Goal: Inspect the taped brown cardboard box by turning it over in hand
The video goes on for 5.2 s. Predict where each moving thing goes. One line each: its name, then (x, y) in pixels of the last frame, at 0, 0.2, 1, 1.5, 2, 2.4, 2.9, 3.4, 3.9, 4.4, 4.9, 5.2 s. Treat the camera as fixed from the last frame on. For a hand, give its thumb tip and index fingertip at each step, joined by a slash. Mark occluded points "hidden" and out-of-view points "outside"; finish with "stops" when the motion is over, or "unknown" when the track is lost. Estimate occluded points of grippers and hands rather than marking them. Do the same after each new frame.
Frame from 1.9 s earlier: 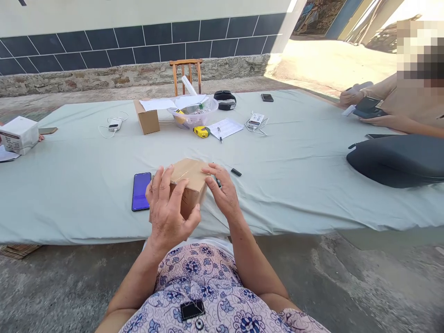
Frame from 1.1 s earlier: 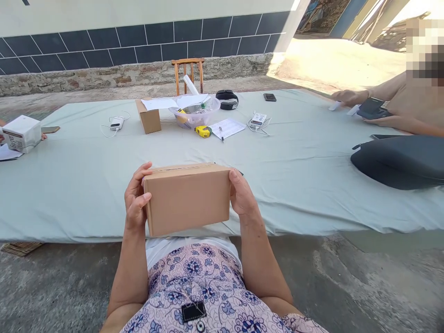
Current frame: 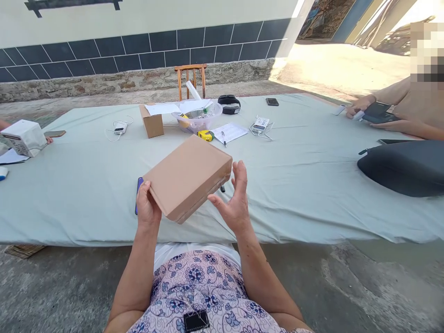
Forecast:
taped brown cardboard box: (187, 178) (187, 176) (194, 185) (194, 184) (187, 184) (188, 181) (200, 190) (189, 186) (194, 183) (202, 193) (197, 191) (185, 186)
left hand: (149, 180)/(153, 176) (149, 180)/(153, 177) (179, 189)/(164, 182) (181, 190)/(172, 177) (175, 187)/(162, 176) (166, 181)/(160, 180) (186, 191)/(178, 178) (167, 182)/(170, 173) (167, 183)/(170, 187) (175, 185)/(174, 194) (166, 179)/(169, 172) (154, 178)/(161, 171)
right hand: (207, 195)/(236, 161) (194, 201)/(228, 165) (216, 187)/(215, 168) (208, 190)/(215, 170) (209, 192)/(210, 169) (213, 189)/(209, 174) (220, 186)/(211, 183) (202, 194)/(206, 174) (217, 186)/(215, 176) (226, 185)/(222, 175) (223, 181)/(214, 172) (208, 179)/(200, 160)

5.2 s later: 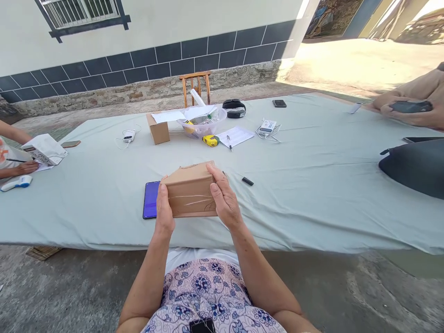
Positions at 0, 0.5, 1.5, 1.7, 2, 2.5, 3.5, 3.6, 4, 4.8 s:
taped brown cardboard box: (190, 191) (189, 175) (194, 167) (194, 175) (193, 175) (204, 164) (199, 177) (202, 183) stops
left hand: (160, 183)/(168, 177) (170, 170)/(168, 170) (171, 164)/(176, 157) (171, 175)/(176, 171) (169, 183)/(175, 179) (173, 194)/(177, 174) (201, 187)/(181, 151) (198, 181)/(184, 152) (206, 181)/(191, 156) (205, 191)/(184, 158)
right hand: (212, 183)/(204, 166) (205, 167)/(199, 148) (214, 163)/(213, 141) (207, 177)/(205, 157) (205, 180)/(198, 164) (226, 147)/(223, 134) (213, 171)/(220, 168) (215, 170)/(219, 167) (216, 170)/(224, 165) (207, 177)/(224, 158)

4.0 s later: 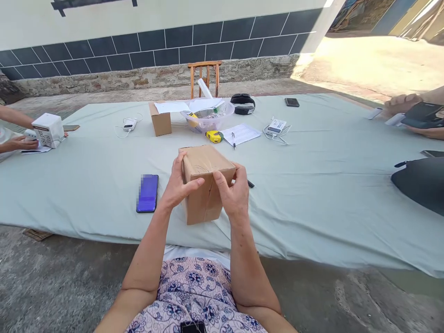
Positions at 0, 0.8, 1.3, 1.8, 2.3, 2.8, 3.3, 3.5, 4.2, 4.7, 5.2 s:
taped brown cardboard box: (205, 182) (202, 183) (199, 181) (201, 180) (198, 181) (197, 186) (202, 181) (199, 184) (195, 174) (190, 193) (190, 192)
left hand: (203, 180)/(189, 152) (201, 191)/(183, 154) (204, 192)/(176, 156) (180, 171)/(176, 164) (193, 185)/(187, 169) (177, 177)/(181, 167) (185, 188)/(178, 178) (182, 186)/(176, 167) (180, 179)/(174, 168) (175, 175)/(173, 162) (173, 170)/(172, 164)
right hand: (214, 169)/(224, 164) (204, 176)/(225, 157) (221, 171)/(224, 159) (216, 173)/(227, 155) (207, 176)/(223, 158) (219, 182)/(220, 162) (226, 171)/(225, 157) (222, 174)/(221, 155) (212, 178)/(213, 158) (214, 177)/(212, 161) (211, 180)/(209, 162)

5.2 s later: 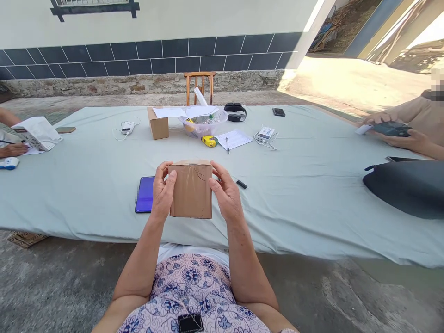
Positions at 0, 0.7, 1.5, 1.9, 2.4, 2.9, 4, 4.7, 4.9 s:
taped brown cardboard box: (190, 189) (183, 185) (198, 175) (196, 170) (194, 173) (202, 180) (200, 178) (198, 176) (195, 176)
left hand: (175, 169)/(173, 163) (165, 165)/(166, 162) (174, 170)/(172, 168) (179, 171)/(180, 161) (187, 179)/(173, 154) (195, 183)/(183, 161) (198, 190)/(194, 165) (189, 187)/(184, 163) (186, 185)/(180, 162)
right hand: (209, 178)/(208, 162) (197, 207)/(198, 168) (221, 180)/(221, 178) (215, 176)/(206, 177) (206, 189)/(210, 166) (206, 160)/(215, 153) (207, 165)/(217, 164) (215, 165)/(212, 166) (216, 166)/(212, 165)

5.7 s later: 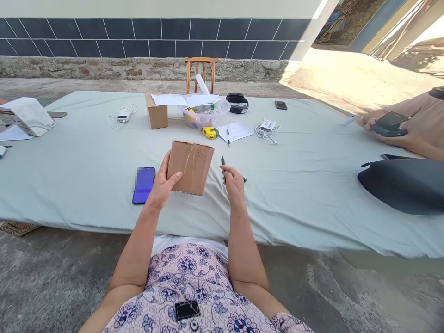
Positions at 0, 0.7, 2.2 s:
right hand: (225, 168)/(219, 167) (224, 171)/(218, 165) (213, 167)/(212, 161)

